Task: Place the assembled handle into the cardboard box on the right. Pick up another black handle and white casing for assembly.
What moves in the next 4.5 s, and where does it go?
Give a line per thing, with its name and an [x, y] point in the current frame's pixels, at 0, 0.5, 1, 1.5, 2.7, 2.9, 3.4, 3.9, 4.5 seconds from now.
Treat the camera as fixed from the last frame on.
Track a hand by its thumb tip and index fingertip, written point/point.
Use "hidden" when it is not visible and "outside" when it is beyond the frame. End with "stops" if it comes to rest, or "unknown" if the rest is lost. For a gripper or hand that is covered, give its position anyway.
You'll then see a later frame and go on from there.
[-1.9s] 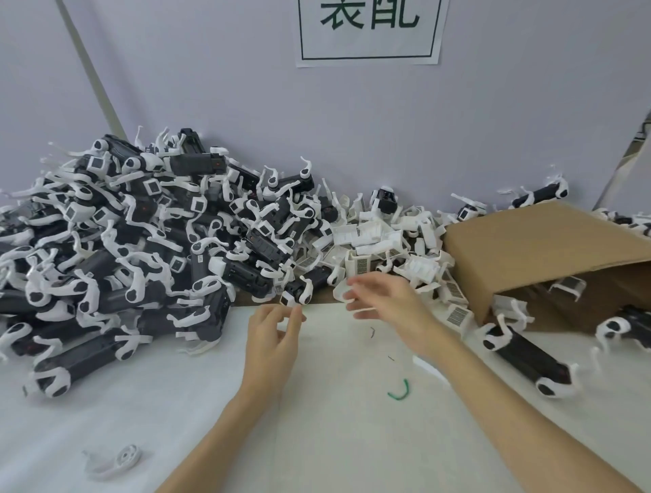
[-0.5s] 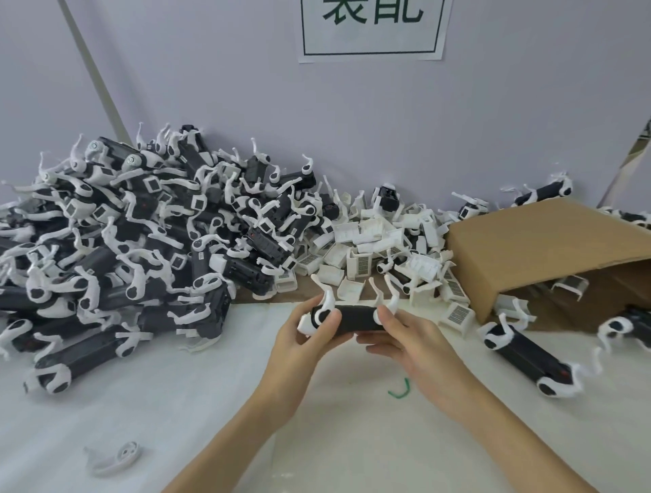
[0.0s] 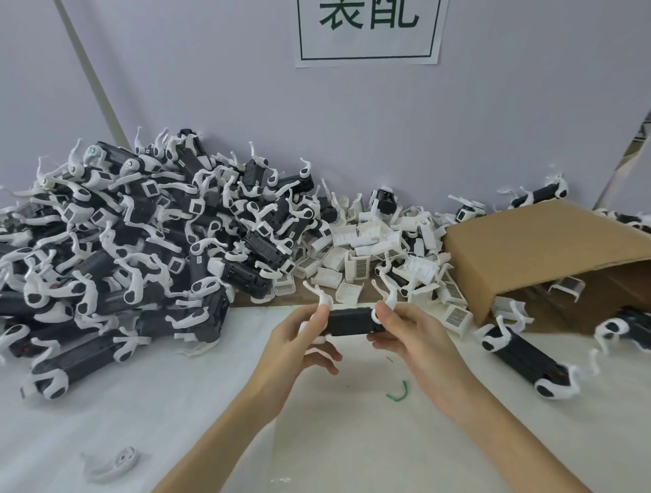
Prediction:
black handle with white legs: [352, 321] [358, 316] [393, 290] [617, 399] stops
black handle with white legs: [243, 278] [243, 278] [243, 278] [243, 278] [358, 342] [360, 325] [353, 322] [367, 352] [351, 335]
left hand: [326, 303]/[339, 312] [321, 302]/[341, 311] [295, 296]/[324, 311] [309, 318]/[302, 291] [343, 386]/[367, 377] [342, 349]/[347, 311] [338, 333]/[332, 310] [337, 366]/[364, 324] [333, 328]/[336, 323]
right hand: [381, 305]/[371, 313] [386, 305]/[375, 299] [421, 282]/[377, 302] [432, 284]/[396, 288] [373, 313]/[367, 325] [385, 303]/[367, 306] [376, 313]/[370, 328] [386, 301]/[364, 341] [371, 314]/[360, 315]

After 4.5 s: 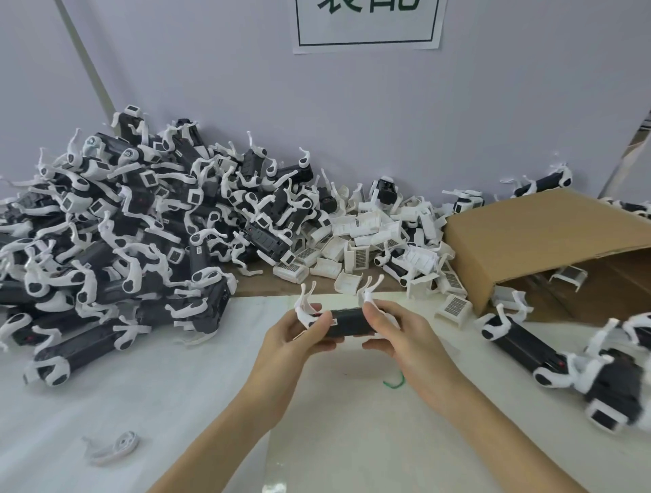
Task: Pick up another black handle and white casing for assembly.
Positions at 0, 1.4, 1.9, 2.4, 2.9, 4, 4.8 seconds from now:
black handle with white legs: [347, 322] [347, 323] [339, 324] [333, 317] [340, 325] [309, 326] [313, 324]
white casing with grille: [348, 284] [348, 284] [348, 284] [348, 284] [348, 284] [348, 284] [371, 298]
left hand: [329, 316]/[334, 312] [321, 296]/[322, 312] [338, 346]/[320, 295] [328, 330]/[319, 298] [327, 313]/[339, 315] [305, 305]/[296, 303] [303, 303]/[295, 311]
right hand: [368, 302]/[357, 303] [351, 341]/[340, 303] [349, 356]/[353, 300] [356, 317]/[358, 288] [360, 338]/[344, 310] [331, 345]/[333, 302] [369, 302]/[376, 286]

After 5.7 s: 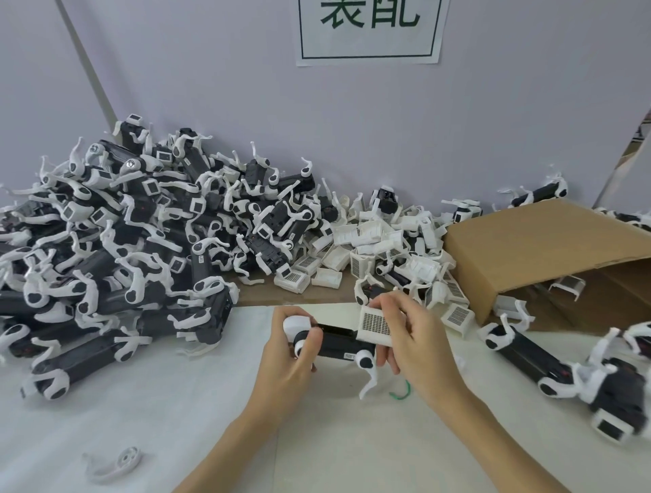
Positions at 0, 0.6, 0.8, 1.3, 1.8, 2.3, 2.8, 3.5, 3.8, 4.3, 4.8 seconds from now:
black handle with white legs: [332, 344] [334, 344] [340, 346] [345, 350] [339, 342] [340, 337] [342, 346] [340, 348] [357, 344] [345, 338] [349, 334]
white casing with grille: [377, 325] [346, 338] [352, 341] [355, 347] [351, 347] [347, 348] [349, 352] [346, 356] [363, 338] [358, 337] [356, 327]
left hand: [314, 331]/[311, 324] [318, 333]/[316, 321] [323, 340]/[323, 323] [327, 343]/[326, 328] [337, 329]/[333, 310] [332, 336]/[326, 301] [336, 335]/[332, 308] [334, 329]/[331, 312] [344, 350]/[339, 318] [355, 332]/[348, 332] [333, 314]/[341, 323]
right hand: [383, 298]/[372, 310] [333, 358]/[330, 330] [338, 360]/[337, 337] [343, 362]/[344, 352] [334, 365]/[337, 320] [350, 345]/[349, 325] [338, 369]/[345, 345] [351, 341]/[346, 342] [371, 319]/[354, 340] [351, 357]/[336, 315] [344, 344]/[341, 305]

